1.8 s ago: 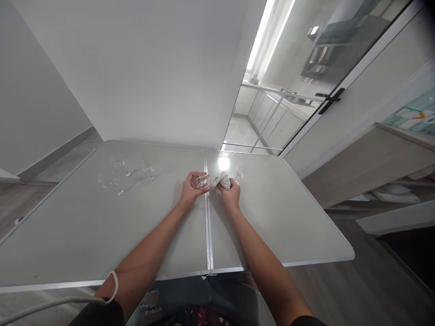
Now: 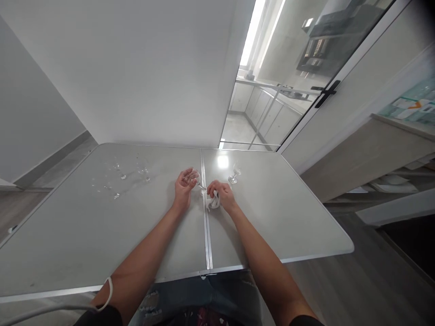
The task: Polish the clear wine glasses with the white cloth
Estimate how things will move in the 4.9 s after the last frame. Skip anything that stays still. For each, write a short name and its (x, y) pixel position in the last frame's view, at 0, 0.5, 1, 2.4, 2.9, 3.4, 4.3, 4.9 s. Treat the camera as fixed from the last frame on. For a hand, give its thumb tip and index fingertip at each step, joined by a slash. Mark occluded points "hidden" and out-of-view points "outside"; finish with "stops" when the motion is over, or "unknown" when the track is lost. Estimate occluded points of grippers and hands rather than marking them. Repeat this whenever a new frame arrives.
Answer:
white cloth: (213, 200) (210, 192) hidden (250, 190) (182, 182) (195, 182) (216, 182) (221, 176)
clear wine glass: (197, 182) (202, 184) (255, 184) (253, 175) stops
clear wine glass: (143, 170) (143, 170) (143, 170) (143, 170) (143, 170) (160, 173) (198, 179) (195, 179)
left hand: (196, 180)/(191, 170) (203, 192)/(202, 173) (194, 182)/(197, 170) (196, 178)/(197, 181) (188, 180)/(188, 182) unknown
right hand: (213, 185)/(211, 196) (206, 192)/(205, 191) (245, 175)/(243, 173) (254, 183)/(255, 180) (176, 175)/(178, 165) (163, 172)/(165, 174) (219, 182)/(218, 168) (225, 172)/(225, 173)

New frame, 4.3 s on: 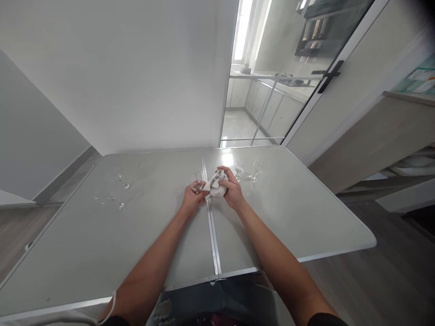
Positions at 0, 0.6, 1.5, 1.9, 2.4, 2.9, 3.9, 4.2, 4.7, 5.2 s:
white cloth: (217, 184) (221, 177) (215, 188) (214, 188) (213, 189) (214, 189) (214, 190) (215, 185) (220, 187) (229, 178)
clear wine glass: (198, 182) (196, 182) (209, 190) (209, 191) (209, 191) (209, 191) (210, 191) (210, 189) (212, 189) (212, 185)
left hand: (209, 189)/(205, 185) (197, 182)/(198, 182) (212, 195)/(206, 186) (214, 198)/(208, 186) (215, 198)/(209, 186) (215, 198)/(209, 186) (215, 201)/(212, 194) (215, 200)/(212, 193) (215, 200)/(214, 192) (213, 193)/(211, 186)
right hand: (220, 183)/(218, 169) (225, 173)/(226, 174) (218, 190)/(213, 177) (218, 186)/(210, 177) (217, 184)/(208, 180) (218, 185)/(209, 179) (218, 186)/(207, 182) (219, 185)/(209, 180) (222, 181)/(214, 178) (233, 177)/(227, 173)

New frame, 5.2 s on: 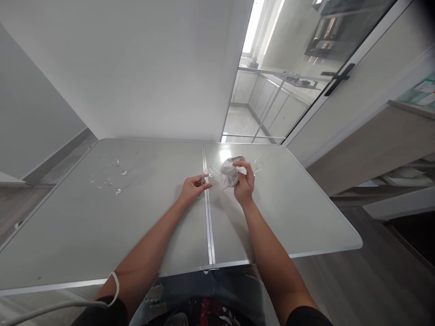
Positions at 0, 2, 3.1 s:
white cloth: (230, 172) (209, 179) (205, 190)
clear wine glass: (211, 178) (196, 172) (208, 193)
left hand: (212, 186)/(211, 179) (194, 171)/(199, 165) (211, 183)/(210, 168)
right hand: (235, 171)/(228, 167) (215, 174)/(211, 170) (218, 169)/(211, 176)

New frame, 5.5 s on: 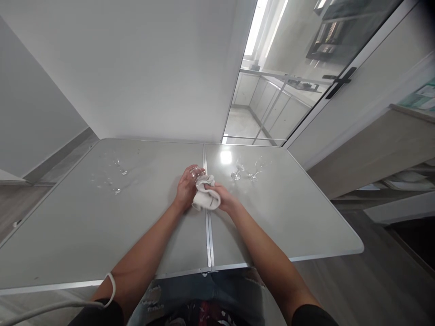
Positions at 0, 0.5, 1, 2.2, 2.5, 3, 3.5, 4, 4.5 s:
white cloth: (207, 195) (210, 195) (212, 192) (206, 194) (208, 197) (212, 189) (244, 175) (230, 169) (227, 174)
clear wine glass: (199, 177) (202, 179) (201, 177) (201, 178) (202, 178) (203, 178) (210, 188) (207, 178) (205, 177)
left hand: (192, 172)/(197, 167) (195, 174)/(200, 166) (194, 173)/(199, 165) (196, 174)/(196, 165) (196, 174)/(197, 163) (202, 176)/(201, 166) (214, 189)/(214, 184) (206, 180)/(206, 175) (204, 179)/(204, 173)
right hand: (203, 185)/(201, 187) (203, 187)/(201, 188) (203, 186)/(201, 187) (204, 189)/(204, 187) (204, 187)/(203, 187) (215, 181)/(213, 185) (252, 168)/(247, 169) (227, 170)/(223, 174) (224, 179)/(222, 178)

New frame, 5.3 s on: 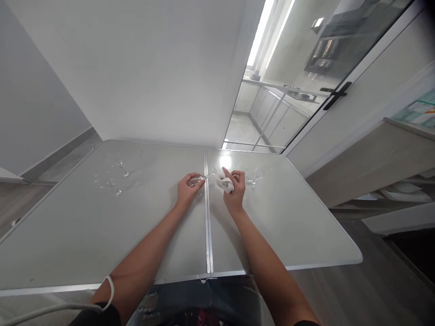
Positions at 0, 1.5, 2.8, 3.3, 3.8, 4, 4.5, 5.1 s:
white cloth: (226, 184) (282, 181) (278, 206) (117, 192) (180, 182) (222, 181) (220, 181) (230, 171)
clear wine glass: (203, 179) (297, 172) (275, 179) stops
clear wine glass: (112, 184) (112, 184) (112, 184) (112, 189) (168, 198) (203, 195) (201, 182) (204, 183)
left hand: (205, 181)/(202, 176) (198, 174)/(206, 180) (202, 180)/(195, 192) (183, 173)/(181, 187) (183, 170)/(193, 181) (193, 176)/(212, 196) (210, 184)/(210, 180) (204, 181)/(206, 177)
right hand: (227, 183)/(220, 176) (286, 173)/(286, 177) (273, 200)/(280, 203) (127, 197)/(109, 175) (164, 180)/(171, 180) (214, 181)/(217, 182) (233, 168)/(218, 165) (239, 167)/(236, 167)

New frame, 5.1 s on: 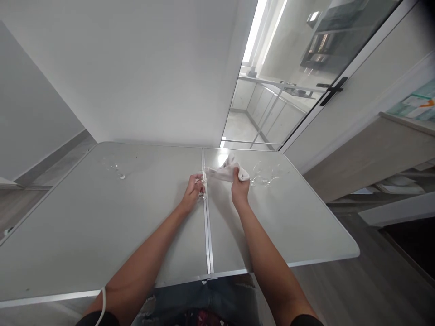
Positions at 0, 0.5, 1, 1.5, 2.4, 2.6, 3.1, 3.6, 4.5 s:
white cloth: (228, 171) (222, 177) (221, 183) (218, 182) (219, 176) (216, 184) (217, 180) (219, 180) (226, 178)
clear wine glass: (202, 184) (208, 182) (208, 189) (210, 187) (209, 185) (208, 188) (208, 187) (209, 186) (212, 184)
left hand: (201, 182)/(203, 178) (209, 192)/(205, 181) stops
right hand: (236, 167)/(233, 167) (218, 180)/(219, 170) (217, 185)/(217, 164) (220, 179)/(217, 164) (227, 173)/(216, 167) (214, 180)/(206, 176) (215, 179)/(209, 171) (217, 177)/(211, 172) (235, 168)/(221, 170)

